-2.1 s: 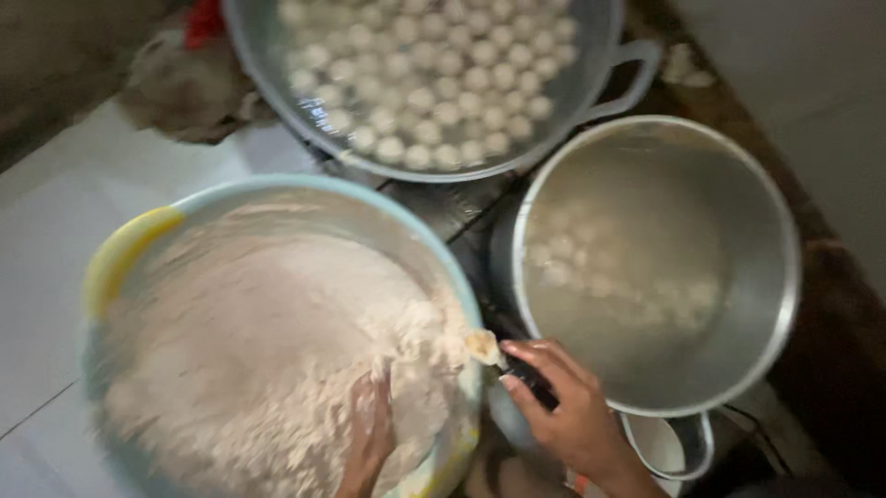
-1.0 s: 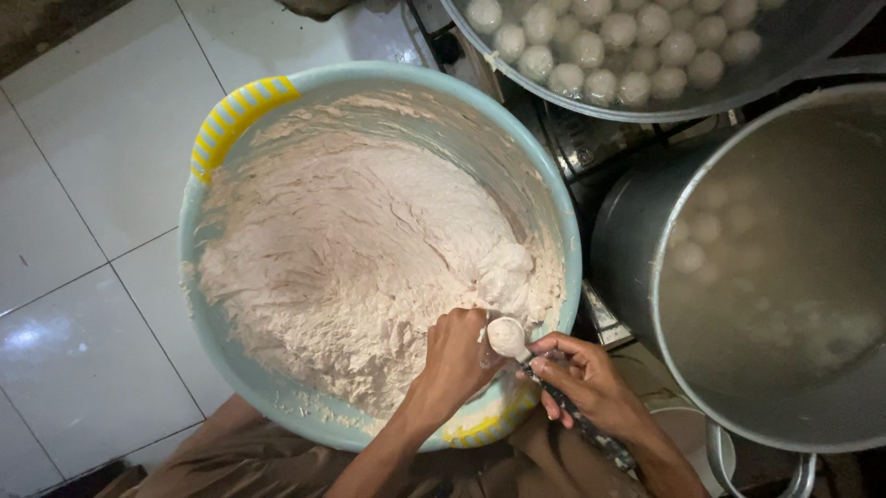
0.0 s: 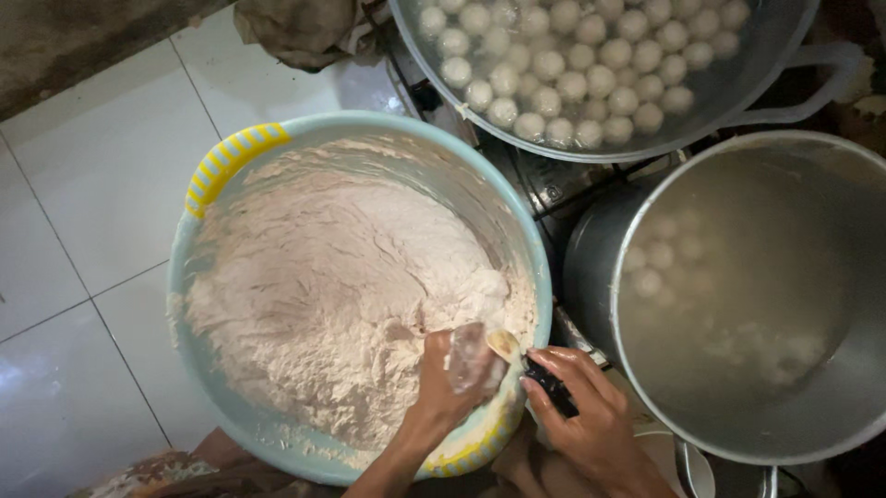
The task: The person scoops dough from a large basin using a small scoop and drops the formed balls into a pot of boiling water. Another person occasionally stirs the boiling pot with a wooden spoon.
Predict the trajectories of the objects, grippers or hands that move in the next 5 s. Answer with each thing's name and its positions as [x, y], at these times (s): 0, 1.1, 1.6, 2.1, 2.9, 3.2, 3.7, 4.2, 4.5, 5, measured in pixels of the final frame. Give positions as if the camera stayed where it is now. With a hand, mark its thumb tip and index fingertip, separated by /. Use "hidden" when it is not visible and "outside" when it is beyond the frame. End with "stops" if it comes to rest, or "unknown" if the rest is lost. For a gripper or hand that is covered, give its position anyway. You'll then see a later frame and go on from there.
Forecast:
small metal scoop with black handle: [537, 373] [649, 378] [772, 274] [537, 379] [574, 436] [747, 255] [647, 331] [551, 408] [547, 431] [762, 245]
pale dough ball: hidden hidden hidden hidden [517, 378] [729, 214] hidden hidden hidden hidden
pale dough ball: hidden hidden hidden hidden hidden hidden hidden [510, 362] [496, 378] [733, 210]
left hand: [493, 353]/[486, 353] [447, 353]/[439, 336] [444, 373]/[433, 350] [513, 364]/[508, 353] [478, 375]/[468, 353] [445, 355]/[436, 342] [491, 346]/[484, 351] [511, 368]/[507, 349] [489, 370]/[475, 352] [452, 392]/[447, 366]
right hand: [528, 387]/[535, 354] [645, 350]/[626, 347] [762, 276]/[771, 253] [532, 387]/[542, 357] [564, 402]/[551, 395] [745, 254]/[741, 242] [634, 340]/[645, 314] [538, 397]/[532, 380] [535, 405]/[523, 395] [747, 245]/[751, 232]

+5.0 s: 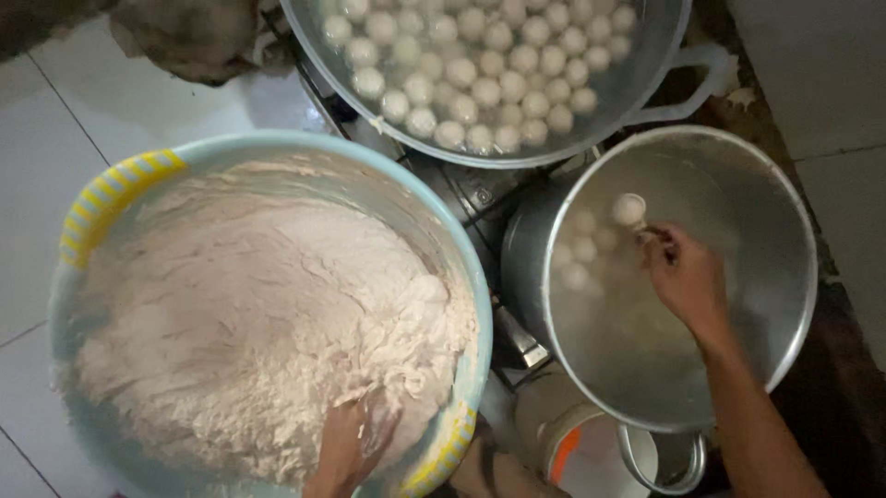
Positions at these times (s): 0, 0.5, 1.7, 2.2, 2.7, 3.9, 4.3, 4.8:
small metal scoop with black handle: [655, 239] [477, 392] [664, 221] [645, 224] [460, 379] [624, 272] [587, 285] [476, 390]
pale dough ball: hidden [420, 382] [636, 197] hidden hidden hidden hidden hidden
left hand: [387, 418]/[380, 392] [434, 388]/[428, 385] [293, 225]/[276, 225] [413, 417]/[414, 386] [433, 367]/[429, 364] [387, 378]/[377, 357] [416, 365]/[411, 356] [442, 376]/[436, 356]
right hand: [643, 241]/[645, 227] [477, 403]/[480, 371] [649, 230]/[653, 218] [639, 235]/[649, 216] [456, 399]/[460, 362] [616, 260]/[609, 251] [575, 302]/[579, 276] [469, 399]/[463, 376]

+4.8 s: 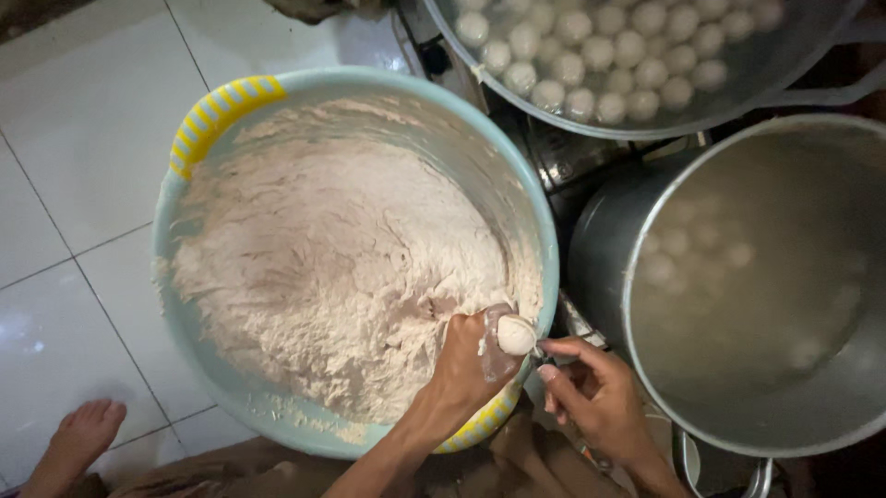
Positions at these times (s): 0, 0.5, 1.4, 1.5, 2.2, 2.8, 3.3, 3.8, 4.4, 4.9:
small metal scoop with black handle: [551, 368] [546, 417] [584, 320] [543, 351] [548, 397] [741, 228] [715, 203] [690, 178] [582, 319] [518, 361]
pale dough ball: [515, 335] [489, 364] hidden hidden hidden hidden hidden hidden hidden hidden
pale dough ball: hidden hidden hidden hidden [496, 339] [722, 182] hidden hidden hidden hidden
left hand: [522, 345]/[519, 325] [487, 343]/[466, 337] [495, 330]/[490, 322] [512, 330]/[510, 320] [493, 353]/[490, 330] [440, 318]/[433, 301] [430, 290]/[422, 281] [361, 264]/[344, 257] [410, 242]/[397, 254] [469, 327]/[469, 329]
right hand: [543, 374]/[539, 351] [534, 392]/[518, 382] [588, 337]/[596, 305] [537, 362]/[544, 330] [526, 369]/[514, 365] [735, 228]/[734, 215] [647, 149]/[660, 130] [701, 172]/[726, 147] [569, 333]/[577, 302] [514, 374]/[518, 343]

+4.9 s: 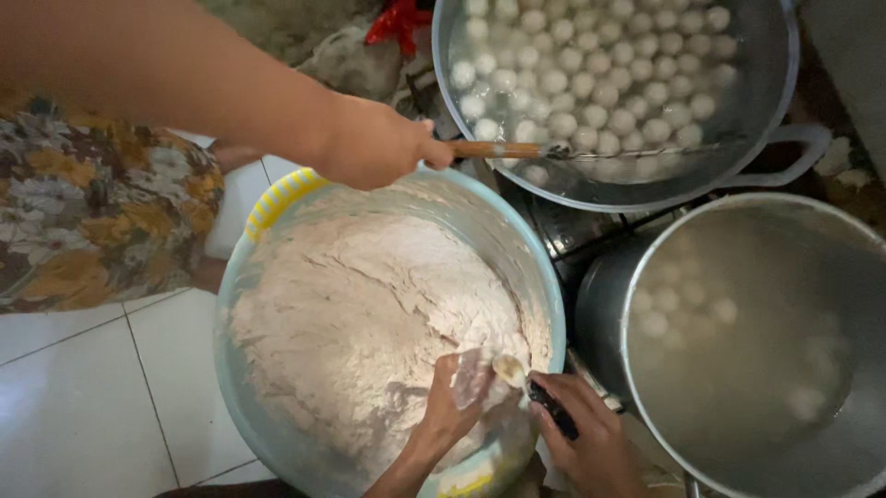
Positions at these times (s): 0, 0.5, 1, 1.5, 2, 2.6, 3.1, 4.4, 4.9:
small metal scoop with black handle: [539, 394] [540, 419] [546, 461] [766, 311] [645, 357] [542, 430] [558, 447] [560, 376] [517, 370]
pale dough ball: hidden [501, 384] [494, 408] [750, 274] hidden hidden hidden hidden hidden
left hand: [489, 371]/[489, 374] [508, 399]/[506, 382] [477, 411]/[474, 397] [465, 380]/[455, 375] [486, 366]/[475, 348] [510, 396]/[502, 372] [491, 382]/[477, 372] [437, 345]/[423, 337] [457, 331]/[444, 326]
right hand: [534, 409]/[537, 377] [525, 420]/[521, 401] [523, 434]/[515, 429] [762, 311]/[756, 306] [642, 370]/[647, 340] [531, 412]/[524, 399] [545, 413]/[531, 408] [560, 393]/[554, 353] [514, 386]/[504, 352]

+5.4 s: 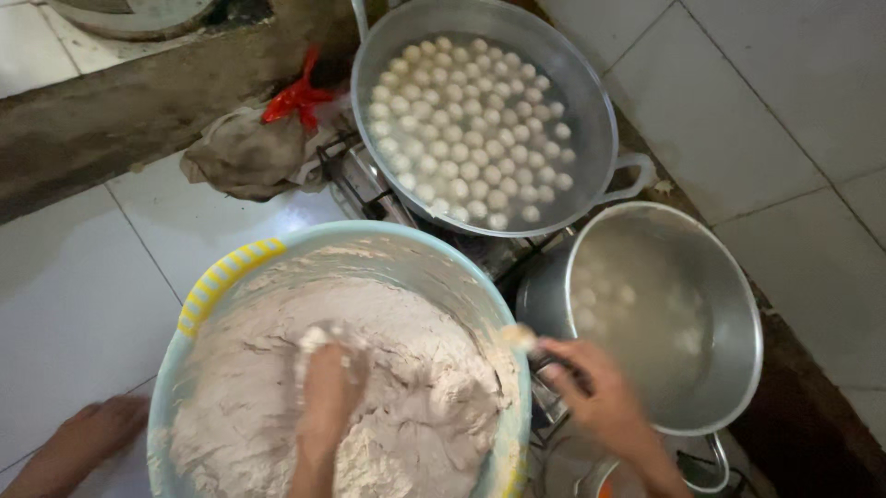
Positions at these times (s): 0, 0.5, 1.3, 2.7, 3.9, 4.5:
small metal scoop with black handle: [550, 357] [610, 354] [457, 437] [611, 353] [494, 477] [606, 369]
left hand: [363, 357]/[353, 362] [379, 393]/[371, 398] [441, 432]/[429, 418] [409, 421]/[398, 415] [436, 450]/[418, 429] [400, 456]/[389, 442]
right hand: [552, 372]/[544, 345] [605, 364]/[606, 343] [451, 448]/[450, 421] [603, 375]/[603, 348] [466, 453]/[457, 452] [595, 389]/[588, 368]

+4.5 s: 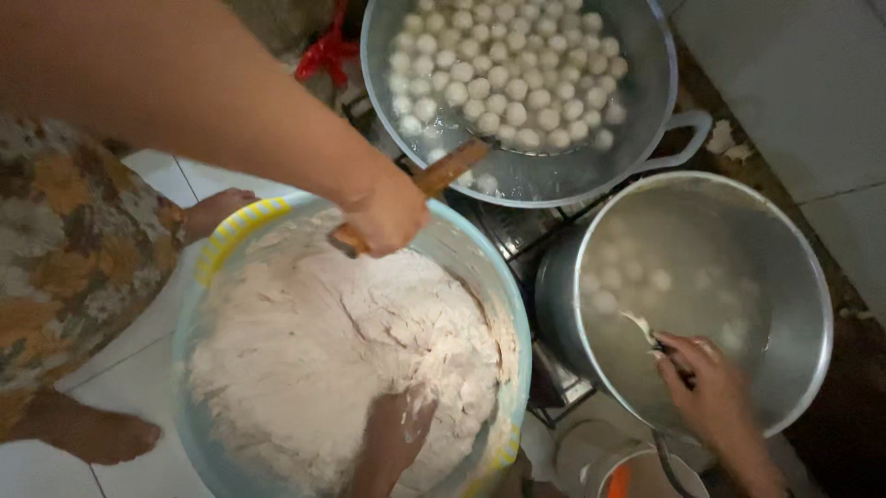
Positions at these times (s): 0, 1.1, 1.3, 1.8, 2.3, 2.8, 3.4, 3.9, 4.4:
small metal scoop with black handle: [662, 347] [510, 435] [511, 445] [553, 457] [646, 358] [620, 368] [506, 433] [527, 470] [662, 381]
pale dough ball: hidden [468, 393] [466, 401] [501, 407] hidden hidden hidden hidden hidden
pale dough ball: hidden hidden hidden hidden hidden hidden [469, 402] [472, 423] hidden
left hand: [430, 407]/[420, 392] [477, 403]/[466, 391] [475, 412]/[460, 399] [438, 401]/[427, 395] [426, 413]/[414, 409] [432, 394]/[417, 375] [473, 408]/[469, 397] [451, 420]/[447, 404] [393, 310]/[374, 300]
right hand: [645, 367]/[640, 343] [495, 417]/[487, 411] [491, 420]/[483, 415] [541, 426]/[531, 421] [641, 368]/[636, 352] [605, 379]/[611, 352] [499, 430]/[494, 418] [508, 444]/[500, 443] [661, 390]/[656, 370]

